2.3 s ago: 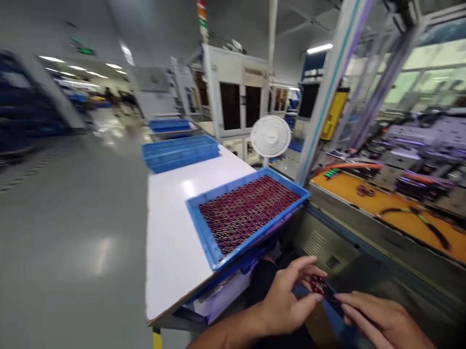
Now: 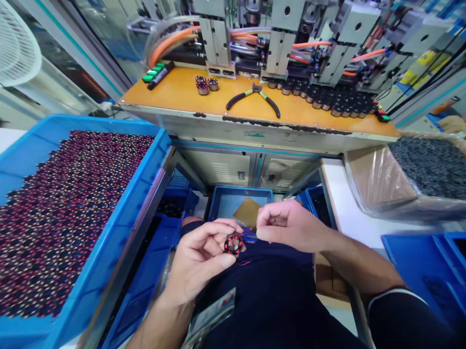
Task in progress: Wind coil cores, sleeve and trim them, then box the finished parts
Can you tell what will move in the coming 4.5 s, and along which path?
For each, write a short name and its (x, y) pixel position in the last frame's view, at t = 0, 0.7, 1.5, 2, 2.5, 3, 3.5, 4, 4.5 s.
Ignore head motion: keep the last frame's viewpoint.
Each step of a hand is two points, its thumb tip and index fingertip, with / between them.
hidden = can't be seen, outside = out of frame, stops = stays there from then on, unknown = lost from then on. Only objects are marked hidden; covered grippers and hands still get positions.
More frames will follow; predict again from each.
red wire-wound coil core: (234, 243) (256, 265) (260, 273) (249, 262) (250, 258) (249, 261) (248, 266) (244, 268) (244, 271)
left hand: (236, 256)/(234, 234) (254, 277)/(263, 245) (260, 294)/(269, 263) (251, 279)/(251, 252) (250, 275)/(249, 247) (250, 279)/(250, 249) (256, 293)/(254, 260) (244, 298)/(251, 264) (244, 298)/(253, 261)
right hand: (248, 242)/(260, 239) (248, 256)/(235, 260) (249, 256)/(265, 264) (265, 244)/(266, 254) (262, 244)/(264, 256) (260, 249)/(265, 258) (260, 259)/(263, 268) (276, 262)/(265, 254) (259, 274)/(260, 269)

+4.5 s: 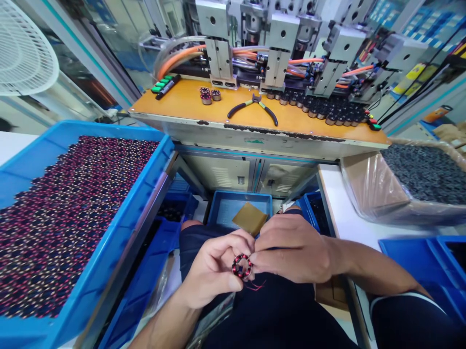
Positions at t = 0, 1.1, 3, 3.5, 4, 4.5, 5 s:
red wire-wound coil core: (242, 267) (248, 244) hidden (237, 240) (229, 259) (230, 243) (230, 233)
left hand: (242, 290)/(251, 257) (248, 272)/(246, 252) (202, 317)/(222, 258) (230, 292)/(241, 242) (202, 272)/(237, 255) (232, 258)/(217, 255) (230, 245)/(222, 235)
right hand: (257, 269)/(257, 265) (264, 242)/(261, 248) unknown

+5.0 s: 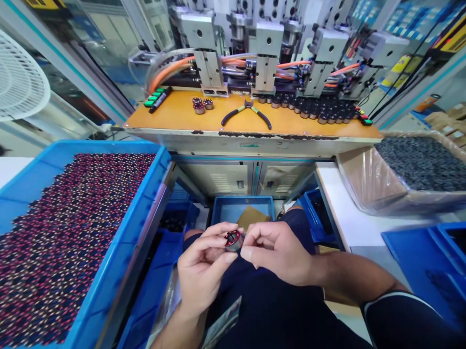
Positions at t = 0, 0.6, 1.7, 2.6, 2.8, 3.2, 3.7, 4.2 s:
red wire-wound coil core: (233, 240) (248, 243) (248, 242) (235, 249) (225, 238) (209, 236) (212, 237) (224, 236)
black and green cutting pliers: (248, 111) (248, 111) (248, 111) (248, 111) (248, 111) (248, 118) (274, 187) (261, 259)
left hand: (235, 253)/(226, 244) (217, 226)/(222, 224) (249, 252)/(248, 237) (234, 259)/(240, 248) (227, 253)/(231, 247) (211, 249)/(209, 241) (211, 247)/(210, 240) (222, 247)/(223, 239)
right hand: (240, 255)/(248, 255) (245, 260)/(243, 238) (257, 247)/(259, 250) (245, 243)/(254, 247) (222, 157)/(232, 161) (230, 126)/(243, 112) (277, 201)/(265, 188) (273, 288)/(244, 261)

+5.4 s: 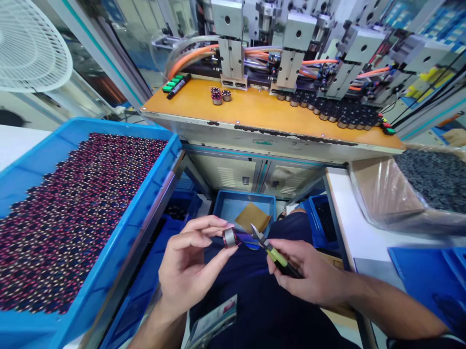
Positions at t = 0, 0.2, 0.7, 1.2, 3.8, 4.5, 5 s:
red wire-wound coil core: (216, 98) (216, 98) (216, 98) (216, 98) (216, 98) (216, 98) (223, 106)
black and green cutting pliers: (275, 256) (276, 257) (266, 263) (264, 259) (261, 102) (266, 101) (265, 100)
left hand: (230, 247)/(213, 244) (232, 249)/(209, 246) (226, 254)/(209, 251) (226, 254)/(209, 249) outside (221, 89)/(213, 82) (221, 89)/(219, 87)
right hand: (278, 287)/(264, 264) (286, 293)/(260, 264) (279, 295)/(253, 279) (280, 292)/(259, 282) (259, 106)/(264, 108) (258, 107)/(264, 102) (258, 106)/(264, 102)

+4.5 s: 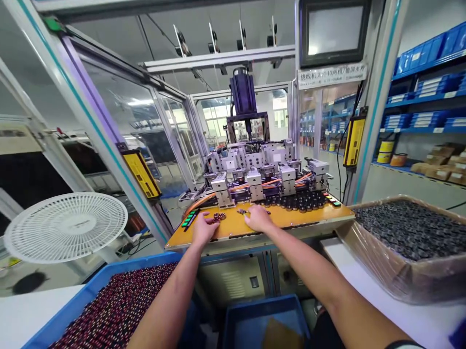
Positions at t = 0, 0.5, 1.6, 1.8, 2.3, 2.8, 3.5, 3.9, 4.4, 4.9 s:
red wire-wound coil core: (216, 220) (221, 225) (231, 326) (232, 329) (232, 337) (240, 348) outside outside outside outside
left hand: (218, 217)/(214, 214) (218, 219)/(217, 216) (234, 337)/(211, 310) (235, 340)/(210, 311) (236, 346)/(210, 312) outside/(216, 322) outside/(252, 337) outside outside outside
right hand: (244, 218)/(247, 212) (244, 217)/(247, 212) (246, 347)/(245, 348) (256, 348)/outside outside outside/(256, 345) (256, 346)/outside outside outside outside

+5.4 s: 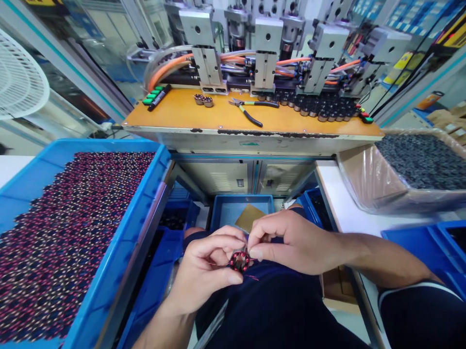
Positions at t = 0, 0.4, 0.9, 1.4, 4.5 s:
red wire-wound coil core: (240, 261) (239, 265) (229, 264) (233, 266) (228, 252)
left hand: (245, 282)/(244, 248) (248, 294)/(247, 256) (229, 296)/(238, 258) (229, 296)/(241, 260) (214, 288)/(232, 237)
right hand: (249, 254)/(249, 261) (250, 259)/(253, 267) (262, 252)/(258, 245) (248, 268)/(248, 261) unknown

